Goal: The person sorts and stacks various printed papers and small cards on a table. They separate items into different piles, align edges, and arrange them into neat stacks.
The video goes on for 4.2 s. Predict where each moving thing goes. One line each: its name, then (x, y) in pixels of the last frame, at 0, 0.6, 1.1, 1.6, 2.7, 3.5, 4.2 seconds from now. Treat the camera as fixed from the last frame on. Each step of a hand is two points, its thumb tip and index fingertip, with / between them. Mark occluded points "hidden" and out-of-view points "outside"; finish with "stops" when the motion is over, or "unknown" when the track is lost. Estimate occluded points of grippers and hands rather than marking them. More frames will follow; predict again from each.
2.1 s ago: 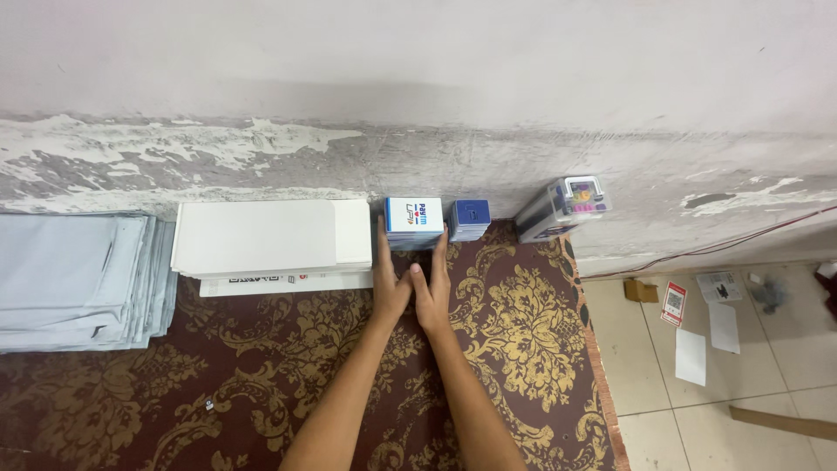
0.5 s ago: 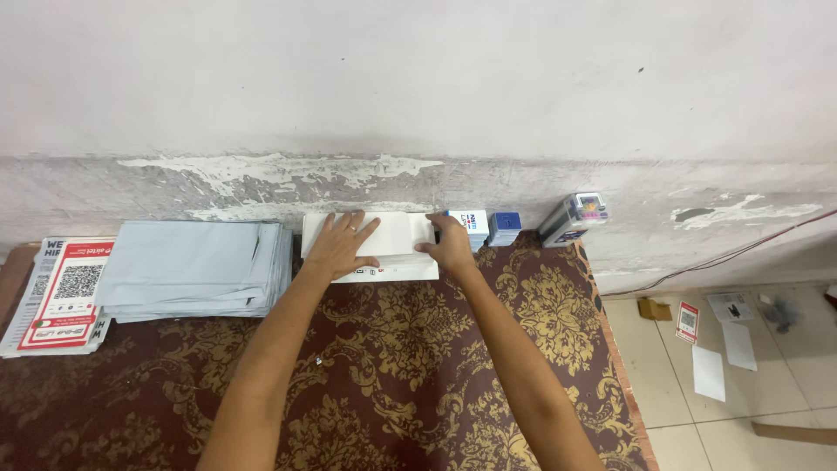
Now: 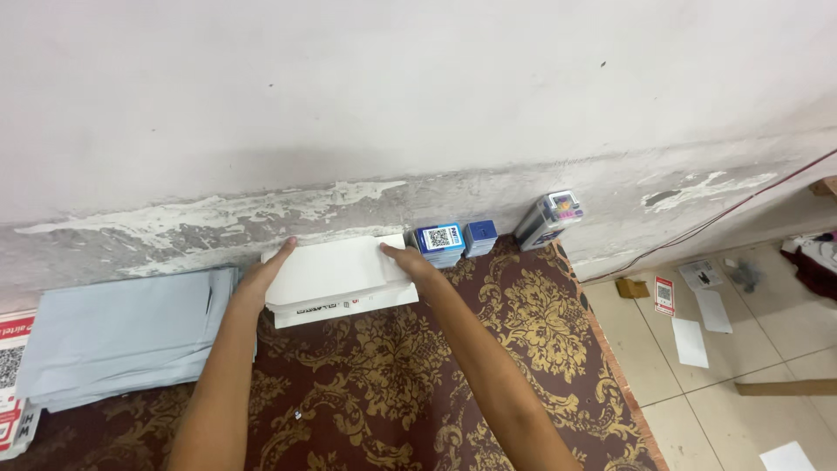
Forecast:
bunch of blue QR code cards: (432, 245) (432, 245) (432, 245) (443, 259) (435, 288) (445, 342) (447, 367)
left hand: (295, 241)/(277, 258) (285, 239)/(281, 248) (239, 304)/(236, 296) (357, 404)/(347, 392) (357, 405)/(351, 393) (424, 346)/(423, 331) (447, 394)/(414, 375)
right hand: (380, 246)/(387, 259) (394, 224)/(379, 243) (419, 300)/(430, 298) (431, 282)/(434, 272) (448, 267)/(437, 258) (449, 391)/(460, 325) (466, 377)/(478, 337)

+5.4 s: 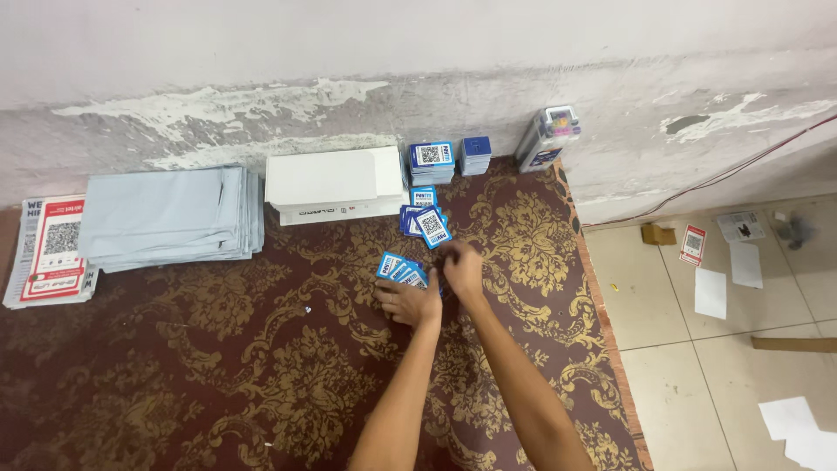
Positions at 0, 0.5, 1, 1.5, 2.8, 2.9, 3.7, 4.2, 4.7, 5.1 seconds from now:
bunch of blue QR code cards: (408, 267) (412, 226) (422, 222) (414, 222) (417, 215) (416, 216) (411, 225) stops
left hand: (436, 270)/(374, 283) (410, 268)/(364, 277) (393, 255)/(348, 283) (390, 257)/(358, 277) (406, 242)/(399, 216) (406, 241)/(398, 215) (421, 255)/(410, 224) (406, 242)/(384, 216) (418, 248)/(395, 219) (420, 247)/(389, 221)
right hand: (446, 255)/(442, 238) (417, 244)/(423, 209) (431, 210)/(459, 222) (432, 237)/(423, 202) (413, 235)/(438, 202) (414, 235)/(438, 205) (432, 208)/(428, 188) (438, 220)/(428, 202) (437, 224)/(427, 210) (447, 241)/(445, 225)

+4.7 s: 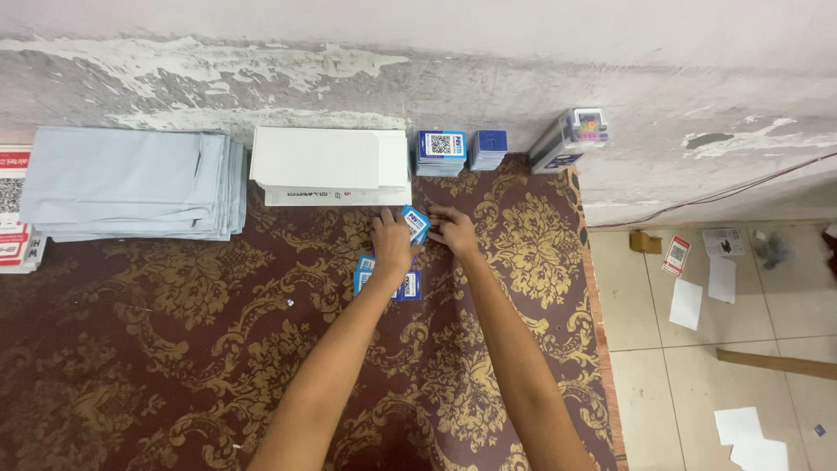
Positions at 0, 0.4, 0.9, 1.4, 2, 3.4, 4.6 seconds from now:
bunch of blue QR code cards: (413, 225) (414, 226) (409, 251) (382, 298) (389, 295) (389, 303) (395, 273)
left hand: (419, 248)/(397, 215) (421, 247)/(389, 215) (398, 236)/(400, 247) (362, 339)/(357, 268) (358, 325)/(398, 258) (386, 314)/(376, 294) (400, 289)/(399, 280)
right hand: (441, 224)/(431, 207) (452, 246)/(451, 228) (415, 263)/(417, 254) (424, 295)/(432, 277) (386, 325)/(416, 271) (399, 311)/(404, 294) (405, 303)/(405, 291)

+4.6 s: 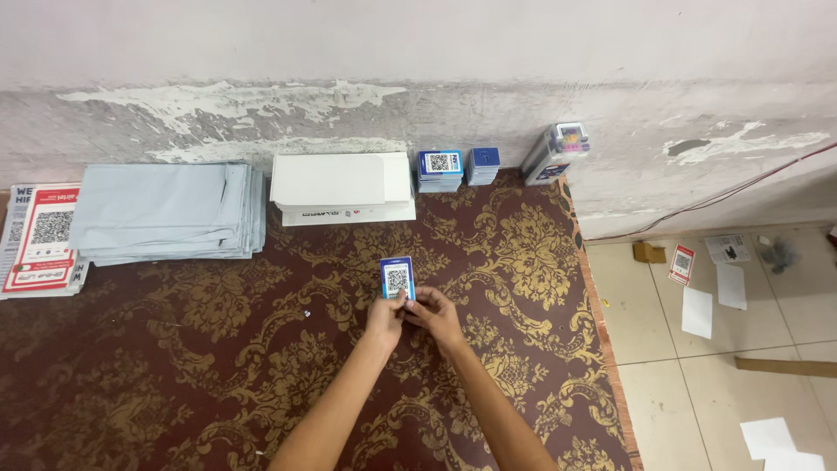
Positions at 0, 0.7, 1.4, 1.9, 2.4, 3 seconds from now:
bunch of blue QR code cards: (398, 279) (436, 229) (441, 151) stops
left hand: (403, 294)/(403, 287) (417, 226)/(416, 215) (419, 163)/(426, 151) (412, 169)/(425, 147) (409, 161)/(419, 136) (414, 171)/(417, 139)
right hand: (408, 304)/(408, 294) (451, 246)/(455, 224) (459, 169)/(466, 154) (459, 167)/(468, 151) (457, 171)/(470, 153) (462, 180)/(466, 153)

